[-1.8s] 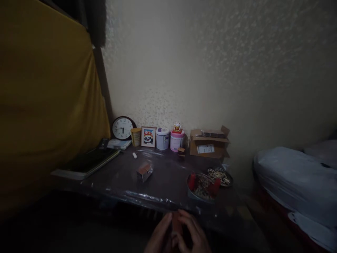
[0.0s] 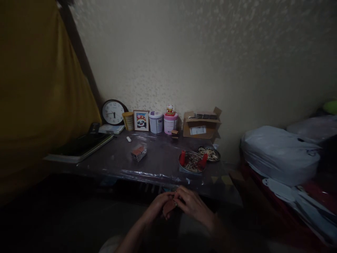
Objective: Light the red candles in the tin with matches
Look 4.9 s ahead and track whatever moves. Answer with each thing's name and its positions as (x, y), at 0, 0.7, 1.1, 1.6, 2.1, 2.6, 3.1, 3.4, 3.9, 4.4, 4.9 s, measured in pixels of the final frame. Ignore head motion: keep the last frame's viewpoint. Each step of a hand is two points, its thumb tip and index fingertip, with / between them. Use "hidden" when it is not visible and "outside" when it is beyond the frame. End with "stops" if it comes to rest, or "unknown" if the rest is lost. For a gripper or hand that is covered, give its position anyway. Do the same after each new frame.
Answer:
small brown matchbox: (169, 206) (165, 198) (162, 196) (167, 193) (171, 189) (171, 188) stops
wooden matchstick: hidden hidden hidden hidden hidden (184, 181) (179, 184) stops
left hand: (173, 196)/(179, 196) (166, 189)/(171, 189) (163, 183)/(166, 190) (166, 183)/(167, 187) (171, 190)/(172, 183) (170, 190)/(172, 183) stops
right hand: (177, 198)/(176, 201) (180, 190)/(177, 194) (174, 192)/(176, 195) (166, 199)/(168, 204) (175, 189)/(177, 191) (182, 183)/(183, 180) (182, 183)/(181, 184) (181, 187)/(179, 187) stops

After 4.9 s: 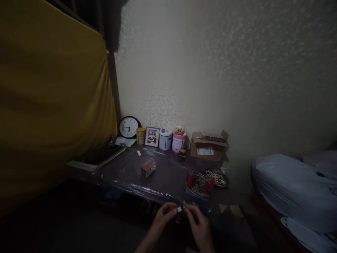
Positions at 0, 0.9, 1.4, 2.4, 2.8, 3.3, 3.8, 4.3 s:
small brown matchbox: (177, 209) (178, 215) (177, 214) (181, 220) (181, 220) (180, 218) (176, 219) (160, 219)
wooden matchstick: (183, 206) (189, 212) (196, 207) (187, 216) (187, 216) (191, 215) (200, 206) (208, 200)
left hand: (176, 209)/(176, 207) (177, 216)/(179, 216) (177, 216)/(179, 215) (178, 222)/(179, 216) (178, 223)/(179, 216) (179, 220)/(180, 216) (174, 219)/(176, 215) (155, 218)/(158, 215)
right hand: (187, 209)/(185, 209) (195, 218)/(191, 217) (202, 212)/(198, 210) (194, 222)/(190, 219) (193, 223)/(190, 220) (198, 222)/(193, 220) (207, 210)/(204, 209) (214, 204)/(211, 205)

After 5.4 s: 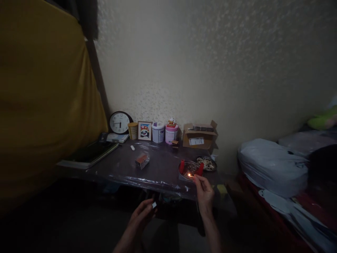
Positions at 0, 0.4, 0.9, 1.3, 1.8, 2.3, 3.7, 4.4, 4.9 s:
wooden matchstick: (192, 176) (190, 175) (188, 172) (187, 170) (187, 168) (189, 161) (186, 160) (186, 160) (189, 159)
right hand: (196, 179)/(195, 177) (195, 178)/(195, 178) (192, 175)/(192, 175) (191, 173)/(192, 172) (191, 170)/(191, 170) (193, 163)/(192, 163) (189, 161)/(188, 161) (189, 162)/(188, 162) (193, 160)/(193, 161)

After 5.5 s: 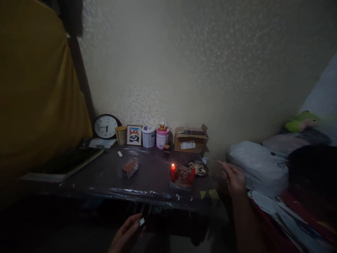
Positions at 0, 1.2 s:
wooden matchstick: (220, 162) (190, 185)
left hand: (137, 220)/(141, 215) (145, 218)/(148, 214)
right hand: (224, 164)/(220, 167) (194, 186)/(191, 189)

